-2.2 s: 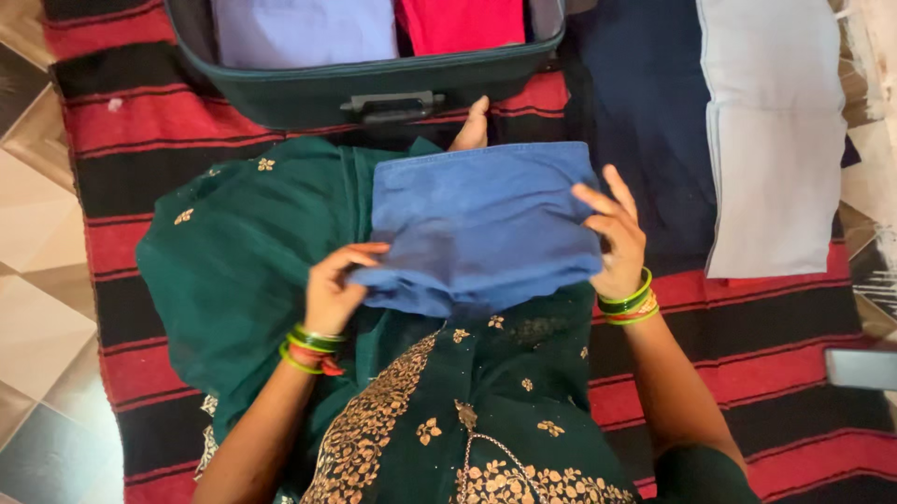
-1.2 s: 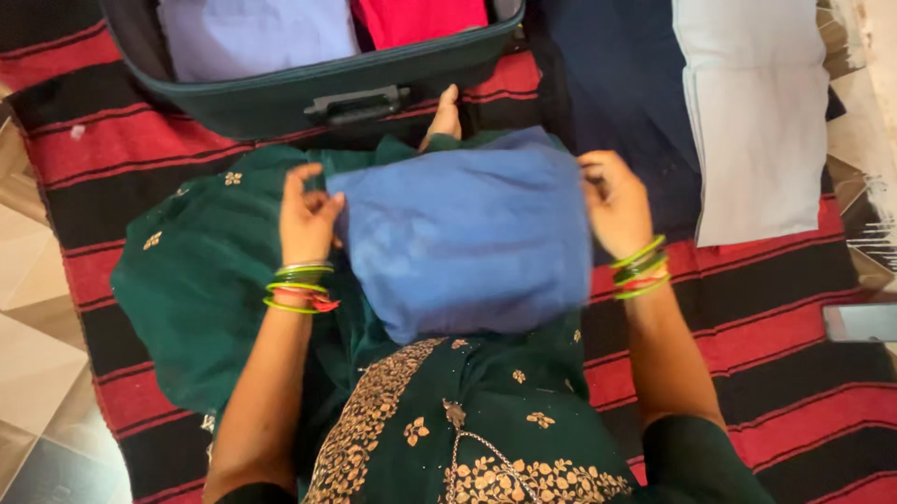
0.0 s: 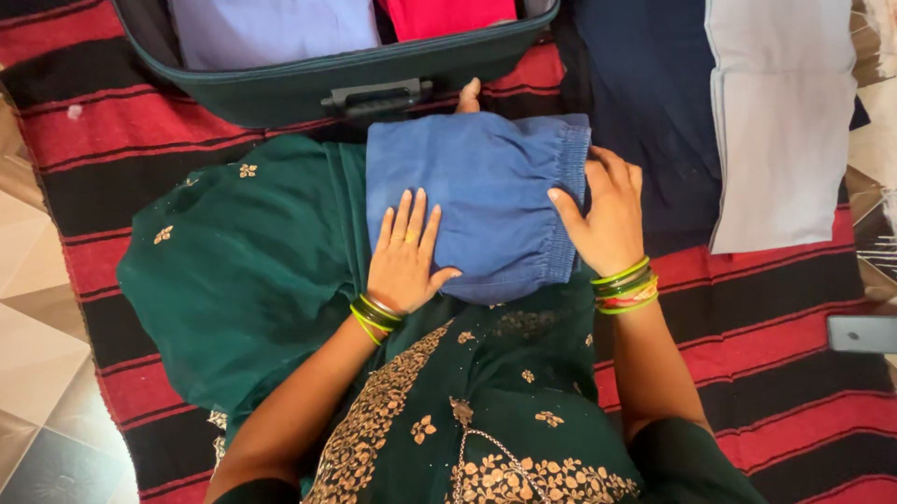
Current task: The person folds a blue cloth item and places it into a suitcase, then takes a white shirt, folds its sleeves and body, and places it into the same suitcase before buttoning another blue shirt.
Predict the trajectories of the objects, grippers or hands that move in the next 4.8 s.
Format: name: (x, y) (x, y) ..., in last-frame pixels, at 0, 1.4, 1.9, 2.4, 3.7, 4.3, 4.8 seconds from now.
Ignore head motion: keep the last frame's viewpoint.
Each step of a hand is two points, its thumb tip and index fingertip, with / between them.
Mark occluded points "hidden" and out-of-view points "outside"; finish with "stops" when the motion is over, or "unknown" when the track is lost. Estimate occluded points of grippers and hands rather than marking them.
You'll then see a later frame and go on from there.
blue garment with elastic waistband: (476, 204) (473, 195) (473, 195) (463, 197) (548, 212) (554, 218) (557, 209)
left hand: (462, 273)/(435, 204) (375, 186)/(356, 154) (387, 203)/(351, 122) (384, 216)/(366, 132) (584, 262)/(576, 186) (616, 283)/(627, 216) (582, 348)/(602, 320)
right hand: (556, 192)/(578, 160) (446, 190)/(480, 141) (414, 215)/(458, 155) (427, 189)/(467, 141) (595, 240)/(622, 178) (523, 155)/(534, 122) (528, 115)/(536, 104)

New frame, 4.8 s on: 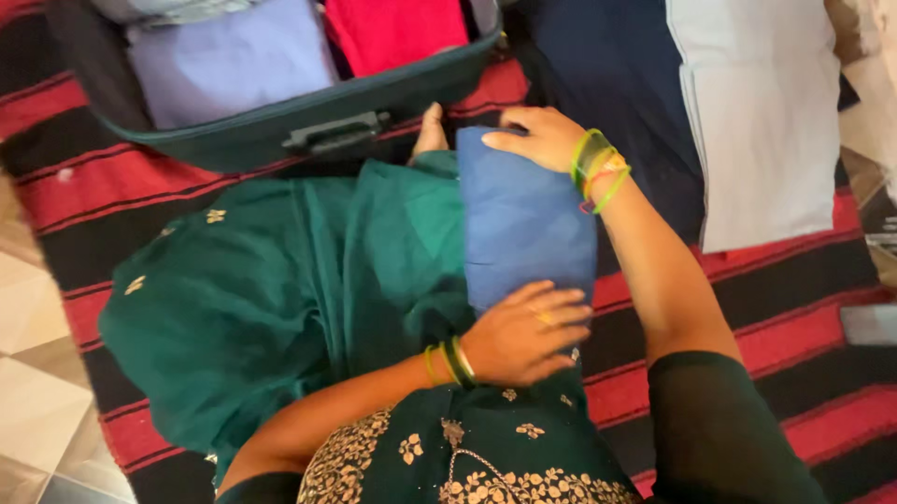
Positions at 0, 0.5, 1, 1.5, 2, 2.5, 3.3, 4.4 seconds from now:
blue garment with elastic waistband: (527, 227) (506, 211) (463, 206) (320, 118) (242, 55) (241, 58) (252, 69) (273, 72)
left hand: (565, 365)/(581, 333) (468, 261)/(453, 228) (409, 230)/(398, 189) (229, 148)/(208, 92) (186, 104)/(175, 89) (193, 85)/(169, 71) (260, 102)/(239, 39) (289, 200)/(241, 193)
right hand: (490, 141)/(502, 131) (551, 99)/(558, 118) (539, 207)/(553, 175) (417, 133)/(441, 36) (319, 72)/(329, 2) (307, 71)/outside (308, 131)/(260, 38) (609, 217)/(619, 217)

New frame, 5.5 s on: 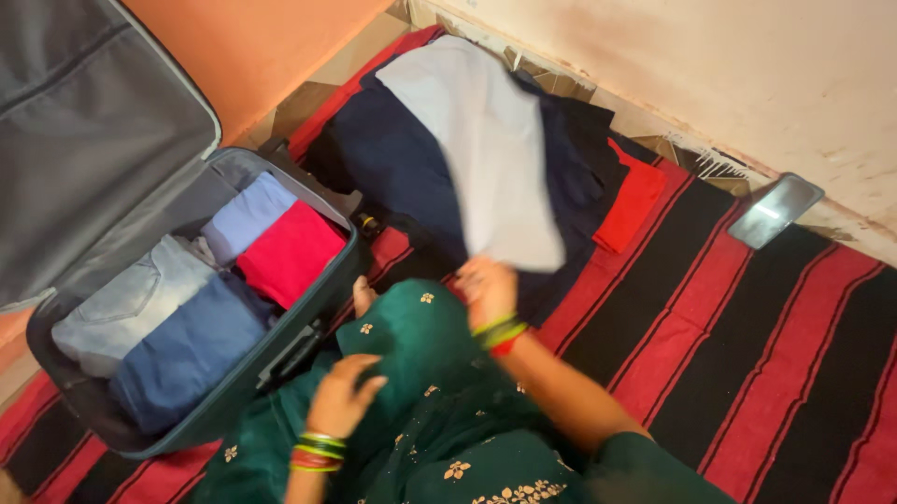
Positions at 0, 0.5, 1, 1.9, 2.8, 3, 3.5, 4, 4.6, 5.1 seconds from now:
white garment: (484, 147) (393, 247) (378, 280) (323, 353) (221, 460) (216, 463) (225, 460) (258, 455) (262, 446) (308, 428)
left hand: (379, 383)/(371, 362) (389, 367)/(381, 349) (360, 394)/(390, 379) outside outside outside outside outside outside outside
right hand: (480, 263)/(474, 267) (379, 415)/(364, 400) (396, 415)/(395, 401) (435, 212)/(455, 177) (413, 390)/(371, 373) (400, 384)/(366, 387) (430, 328)/(404, 336) (448, 323)/(431, 319) (493, 305)/(479, 303) (511, 300)/(501, 288)

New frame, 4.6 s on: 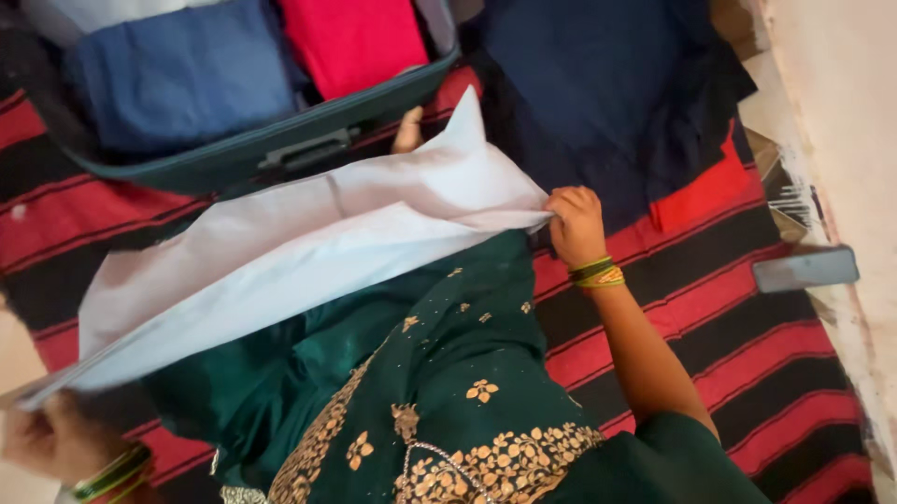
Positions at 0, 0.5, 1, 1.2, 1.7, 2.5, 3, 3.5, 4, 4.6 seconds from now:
white garment: (322, 252) (338, 247) (345, 254) (360, 254) (355, 259) (352, 265) (333, 239) (299, 256) stops
left hand: (69, 397)/(68, 386) (70, 348)/(76, 349) (54, 355)/(54, 345) (59, 354)/(58, 344) (54, 352)/(53, 345) (74, 359)/(77, 359) (90, 345)/(84, 356) (104, 362)/(92, 343) (114, 360)/(97, 325) (102, 389)/(44, 328)
right hand: (557, 215)/(548, 207) (561, 216)/(556, 198) (602, 223)/(600, 217) (640, 217)/(634, 205) (605, 210)/(596, 214) (605, 217)/(609, 203) (586, 165)/(583, 140) (297, 299)/(264, 285) (314, 291)/(286, 285) (346, 298)/(327, 256)

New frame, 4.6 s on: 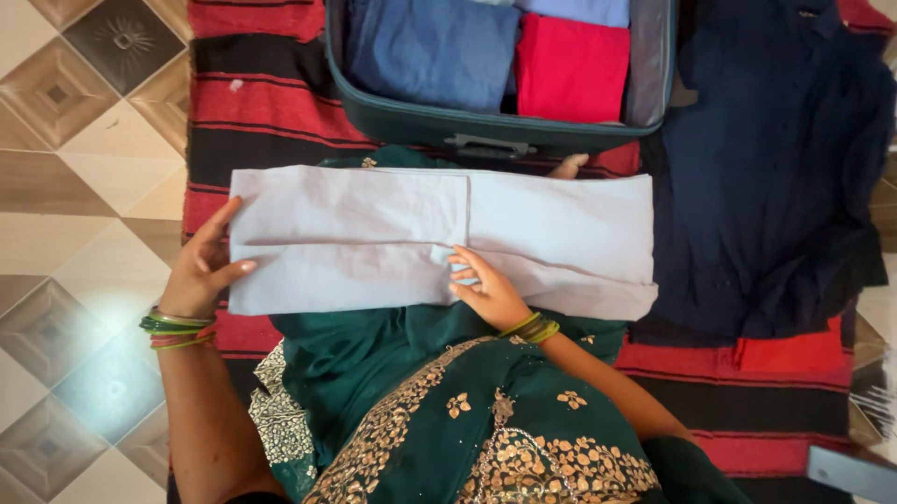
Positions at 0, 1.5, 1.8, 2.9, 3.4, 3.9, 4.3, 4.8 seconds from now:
white garment: (446, 242) (458, 252) (447, 250) (460, 244) (534, 247) (520, 251) (522, 245) (524, 240)
left hand: (256, 271)/(241, 202) (288, 288)/(272, 208) (264, 271)/(249, 204) (298, 262)/(284, 194) (465, 304)/(498, 240) (526, 297)/(535, 247) (468, 297)/(464, 240) (447, 306)/(458, 251)
right hand: (456, 290)/(456, 248) (440, 290)/(436, 243) (400, 310)/(389, 262) (416, 274)/(418, 216) (466, 302)/(480, 248) (543, 254)/(521, 247) (538, 268)/(546, 207) (560, 265)/(554, 210)

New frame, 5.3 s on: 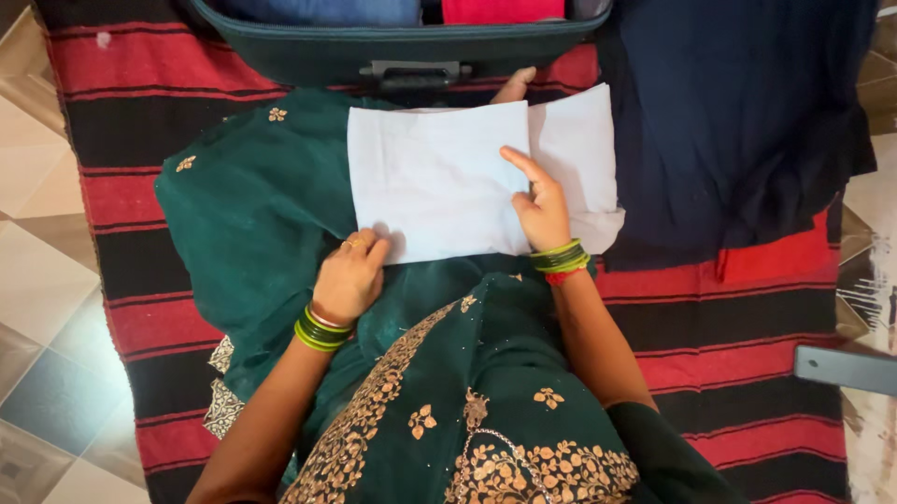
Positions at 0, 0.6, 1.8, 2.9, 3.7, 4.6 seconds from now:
white garment: (476, 179) (474, 188) (452, 197) (436, 190) (438, 194) (543, 209)
left hand: (378, 262)/(386, 244) (376, 243)/(371, 198) (538, 266)/(551, 216) (390, 244)/(396, 233) (416, 293)/(424, 272) (526, 275)/(528, 210)
right hand: (521, 200)/(506, 154) (543, 200)/(549, 164) (477, 283)/(481, 234) (527, 263)/(510, 225) (544, 257)/(532, 244) (616, 274)/(634, 230)

